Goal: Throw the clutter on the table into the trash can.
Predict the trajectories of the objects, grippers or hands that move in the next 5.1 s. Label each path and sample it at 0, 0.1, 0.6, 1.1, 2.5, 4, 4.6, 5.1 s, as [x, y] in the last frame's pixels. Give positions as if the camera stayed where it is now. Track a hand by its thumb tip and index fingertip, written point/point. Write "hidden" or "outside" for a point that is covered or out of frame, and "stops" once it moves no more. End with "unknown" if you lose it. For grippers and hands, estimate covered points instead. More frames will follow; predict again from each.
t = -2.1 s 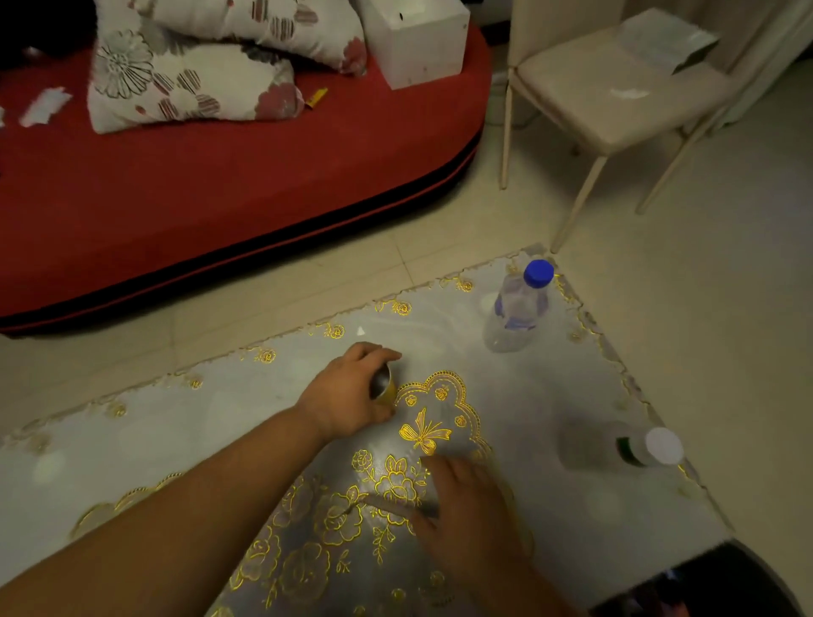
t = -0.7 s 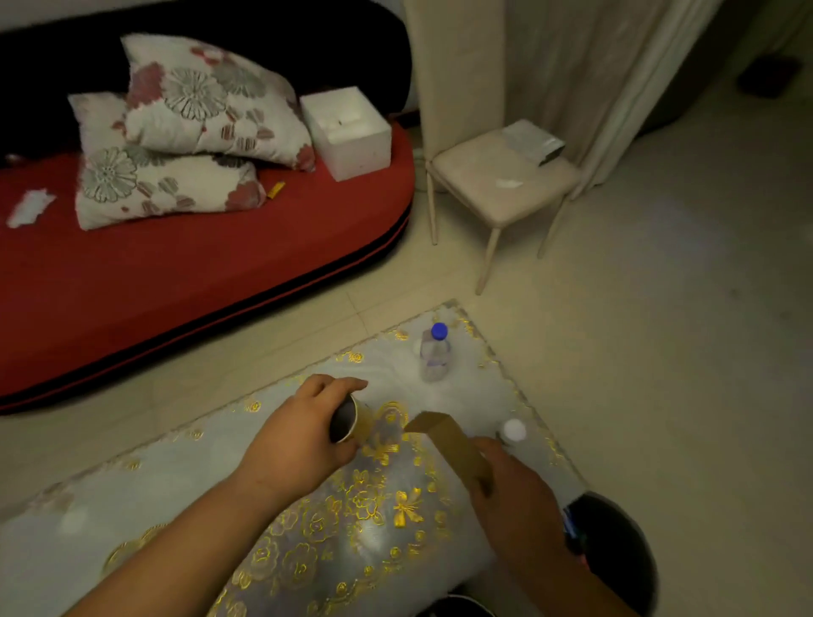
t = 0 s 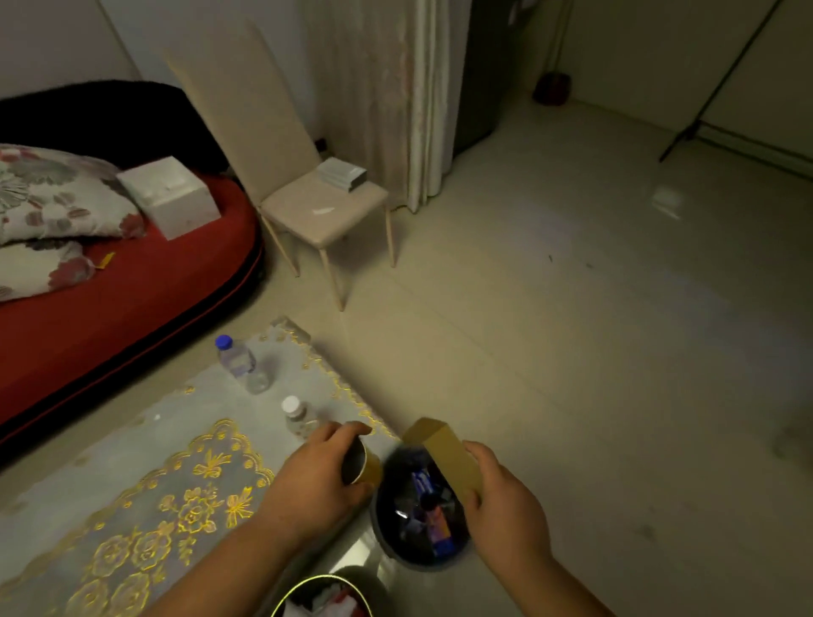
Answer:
small yellow cup: [361, 463] [382, 473] [408, 488] [406, 495] [398, 493] stops
flat cardboard box: [447, 458] [466, 469] [461, 486] [455, 496] [445, 502] stops
clear bottle with blue cap: [241, 364] [241, 364] [241, 364] [241, 364] [241, 364] [241, 364] [247, 357] [286, 356]
white-capped bottle with green label: [302, 419] [302, 419] [302, 419] [302, 419] [302, 419] [302, 419] [299, 419] [377, 407]
left hand: [371, 487]/[370, 427] [399, 492]/[397, 437] [422, 498]/[423, 459] [422, 504]/[426, 470] [269, 452]/[270, 413] [218, 358]/[216, 325] [236, 362]/[244, 333] [279, 365]/[287, 324]
right hand: [470, 492]/[463, 442] [492, 500]/[483, 452] [481, 504]/[476, 471] [473, 512]/[471, 480] [345, 457]/[366, 417] [259, 397]/[281, 369] [287, 418]/[291, 402] [361, 402]/[375, 376]

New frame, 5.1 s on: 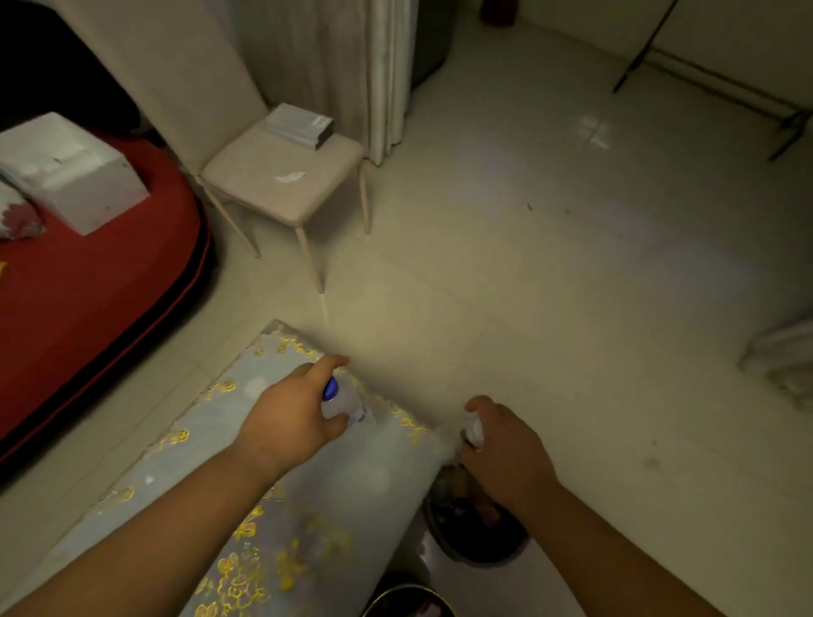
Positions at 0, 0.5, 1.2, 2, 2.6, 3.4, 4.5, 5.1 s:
clear bottle with blue cap: [342, 398] [500, 474] [497, 542] [497, 542] [497, 542] hidden hidden hidden
white-capped bottle with green label: [461, 436] [552, 496] [531, 497] [492, 496] [492, 496] hidden hidden hidden
left hand: [349, 420]/[343, 362] [521, 487]/[507, 431] [489, 507]/[482, 460] [500, 516]/[488, 464] outside/[682, 504] unknown
right hand: [460, 444]/[466, 407] [566, 500]/[573, 474] [536, 506]/[543, 487] [554, 515]/[562, 490] outside unknown

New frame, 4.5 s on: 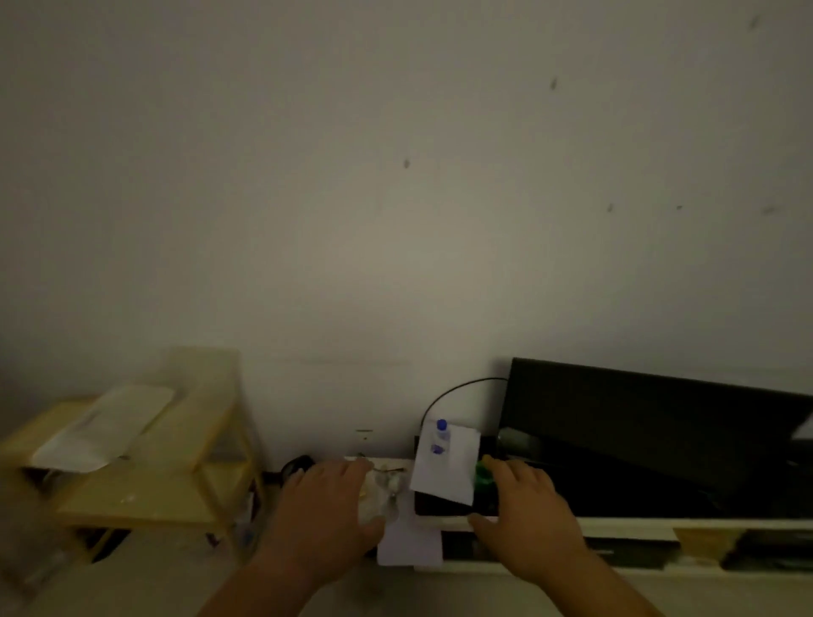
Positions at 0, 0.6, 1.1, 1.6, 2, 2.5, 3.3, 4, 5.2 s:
clear bottle with blue cap: [440, 439] [440, 439] [440, 439] [446, 440] [443, 432] [446, 375] [419, 347] outside hidden
green bottle with yellow cap: [483, 477] [483, 477] [483, 477] [477, 473] [477, 469] [486, 392] [471, 349] outside hidden
left hand: [386, 513]/[377, 464] [456, 414]/[443, 388] [456, 426]/[452, 399] [451, 446]/[453, 421] [448, 437]/[449, 410] [452, 374]/[450, 346] [435, 338]/[417, 312] outside unknown
right hand: [465, 515]/[482, 458] [501, 430]/[516, 405] [474, 441]/[490, 428] [468, 463]/[481, 449] [475, 460]/[479, 450] [479, 378]/[485, 367] [468, 336]/[461, 319] outside unknown

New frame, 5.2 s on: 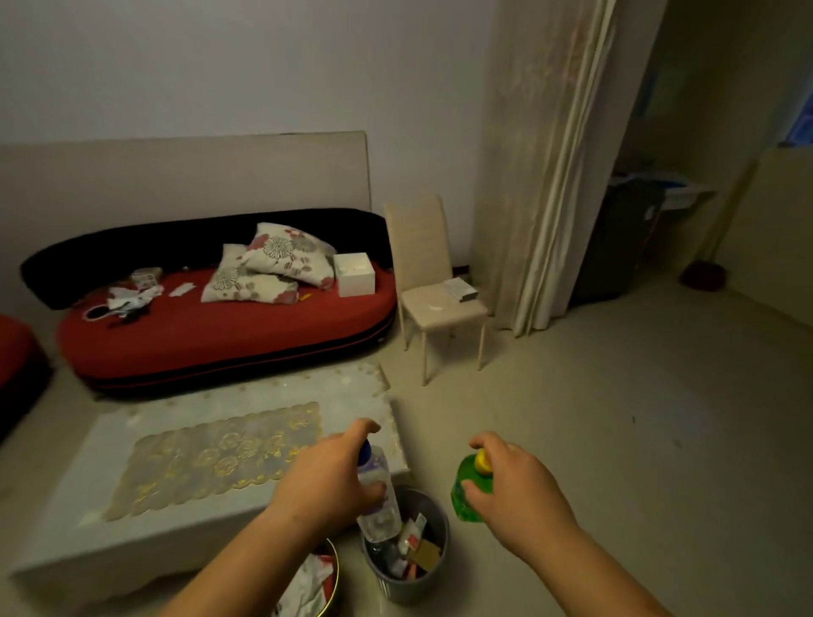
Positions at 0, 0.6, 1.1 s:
clear bottle with blue cap: [376, 494] [385, 455] [396, 489]
green bottle with yellow cap: [473, 486] [431, 453] [423, 494]
left hand: [385, 486]/[381, 421] [391, 456]/[385, 418] [402, 492]/[393, 464]
right hand: [461, 480]/[469, 443] [424, 453]/[430, 433] [419, 495]/[423, 481]

